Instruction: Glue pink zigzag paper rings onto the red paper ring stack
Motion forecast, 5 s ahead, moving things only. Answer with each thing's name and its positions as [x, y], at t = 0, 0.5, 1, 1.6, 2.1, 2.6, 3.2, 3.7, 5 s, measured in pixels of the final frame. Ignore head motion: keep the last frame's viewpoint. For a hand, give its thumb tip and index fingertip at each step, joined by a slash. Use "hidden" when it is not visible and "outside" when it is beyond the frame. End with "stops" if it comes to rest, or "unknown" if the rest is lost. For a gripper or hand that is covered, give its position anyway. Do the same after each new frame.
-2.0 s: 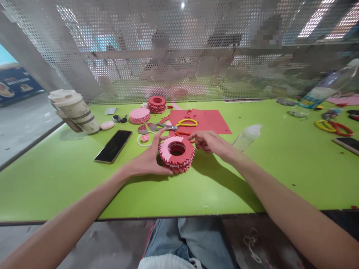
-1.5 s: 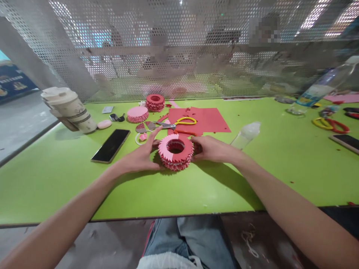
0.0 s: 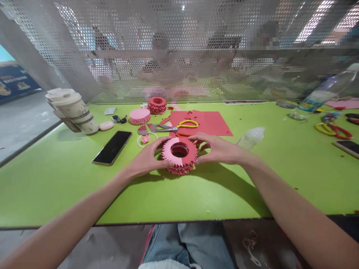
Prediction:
red paper ring stack with white strips: [180, 170] [180, 170] [180, 170] [180, 170] [180, 170] [180, 170] [180, 170] [180, 170] [178, 150]
half pink, half red zigzag paper ring: [179, 151] [179, 152] [180, 156] [182, 161] [183, 162] [182, 161] [181, 159] [135, 174] [138, 172]
clear glue bottle: [251, 139] [251, 139] [251, 139] [251, 139] [251, 139] [251, 139] [251, 139] [251, 139] [212, 138]
left hand: [176, 164]/[174, 138] [175, 169]/[174, 139] [176, 173]/[174, 141] [173, 185]/[174, 138] [172, 184]/[173, 140] [171, 180]/[173, 139] [174, 178]/[175, 137] [131, 183]/[127, 159] [186, 162]/[185, 129]
right hand: [191, 164]/[183, 141] [191, 163]/[182, 142] [191, 166]/[183, 142] [196, 173]/[187, 143] [196, 171]/[188, 144] [195, 170]/[188, 144] [194, 168]/[187, 144] [186, 172]/[180, 137] [211, 156]/[204, 141]

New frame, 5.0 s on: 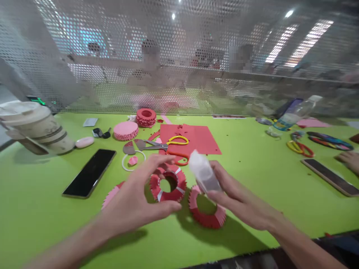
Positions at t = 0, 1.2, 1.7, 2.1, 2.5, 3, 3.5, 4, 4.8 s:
clear glue bottle: [204, 174] [198, 150] [178, 152] [179, 152] [178, 150] [177, 150] [173, 152] [187, 147] [199, 163]
left hand: [177, 201]/[176, 159] [163, 197]/[160, 158] [165, 207]/[162, 162] [163, 207]/[160, 162] [163, 206]/[159, 160] [164, 205]/[159, 157] [165, 210]/[159, 158] [163, 206]/[159, 157] [171, 205]/[169, 166]
right hand: [204, 192]/[195, 168] [194, 148]/[200, 148] [170, 158]/[176, 153] [170, 158]/[177, 153] [169, 154]/[176, 151] [168, 157]/[175, 152] [163, 158]/[170, 153] [177, 151]/[185, 151] [186, 167]/[192, 164]

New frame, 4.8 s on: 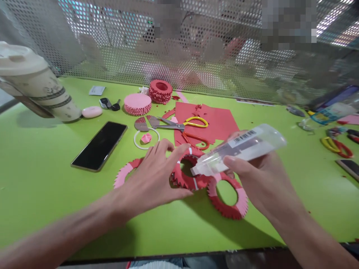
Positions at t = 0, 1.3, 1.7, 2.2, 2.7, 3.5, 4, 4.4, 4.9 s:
red paper ring stack with white strips: [190, 167] [189, 170] [188, 170] [185, 169] [185, 171] [182, 168] [183, 167] [181, 169] [179, 175]
clear glue bottle: [241, 149] hidden [242, 165] [247, 159] [255, 151] [249, 150] [243, 149] [230, 157] [249, 147]
left hand: [189, 190]/[188, 148] [189, 192]/[188, 152] [186, 191]/[189, 149] [180, 188]/[188, 145] [171, 186]/[187, 144] [174, 192]/[187, 142] [179, 187]/[187, 139] [183, 197]/[191, 140] [170, 204]/[190, 141]

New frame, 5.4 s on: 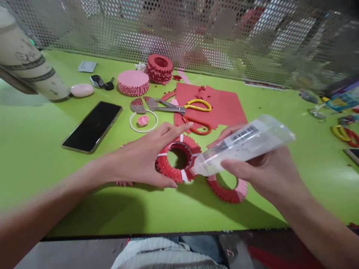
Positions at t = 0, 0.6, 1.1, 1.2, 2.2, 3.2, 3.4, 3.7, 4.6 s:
red paper ring stack with white strips: [178, 158] [176, 155] [177, 156] [176, 155] [176, 158] [177, 156] [177, 155] [175, 155] [172, 154]
clear glue bottle: [245, 145] [239, 138] [249, 127] [251, 126] [232, 145] [239, 137] [249, 131] [245, 135] [246, 131]
left hand: [174, 186]/[192, 124] [175, 187]/[188, 117] [171, 181]/[186, 117] [169, 181]/[185, 118] [174, 190]/[191, 123] [177, 183]/[189, 120] [173, 180]/[186, 117] [170, 184]/[185, 116] [167, 183]/[186, 120]
right hand: [209, 163]/[219, 143] [210, 162]/[216, 141] [223, 143]/[227, 121] [224, 143]/[228, 122] [199, 167]/[211, 150] [207, 157]/[219, 141] [216, 150]/[229, 131] [208, 156]/[220, 139] [209, 154]/[220, 140]

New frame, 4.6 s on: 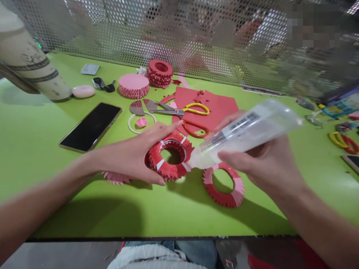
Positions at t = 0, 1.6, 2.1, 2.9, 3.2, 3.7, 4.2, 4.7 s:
red paper ring stack with white strips: [171, 156] [174, 156] [174, 155] [175, 156] [177, 156] stops
clear glue bottle: [245, 133] [244, 122] [250, 113] [251, 120] [295, 137] [311, 136] [260, 143] [263, 140]
left hand: [165, 186]/[185, 123] [162, 178]/[176, 111] [161, 178]/[176, 113] [165, 177]/[177, 113] [169, 177]/[177, 116] [172, 175]/[176, 114] [175, 179]/[179, 117] [173, 178]/[179, 115]
right hand: [208, 156]/[219, 142] [209, 150]/[218, 125] [216, 135]/[221, 115] [252, 112]/[242, 112] [302, 137]/[285, 140] [270, 144]/[269, 136] [235, 149]/[238, 143] [223, 200]/[232, 161]

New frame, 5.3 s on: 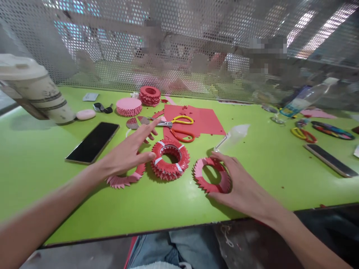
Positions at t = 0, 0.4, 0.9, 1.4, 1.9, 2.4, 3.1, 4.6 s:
zigzag paper ring with alternating pink and red quarters: [212, 176] [212, 173] [175, 155] [170, 151] [169, 148] [170, 148] [171, 152] [171, 153]
left hand: [159, 153]/[160, 118] [162, 155]/[163, 121] [159, 147]/[165, 125] [164, 177]/[169, 134] [165, 179]/[171, 130] [165, 178]/[172, 128] [161, 185]/[170, 140] [163, 170]/[168, 146]
right hand: [210, 190]/[210, 156] [212, 192]/[212, 151] [179, 176]/[170, 132] [174, 174]/[166, 134] [175, 172]/[166, 134] [176, 178]/[167, 134] [176, 166]/[175, 141] [173, 164]/[175, 143]

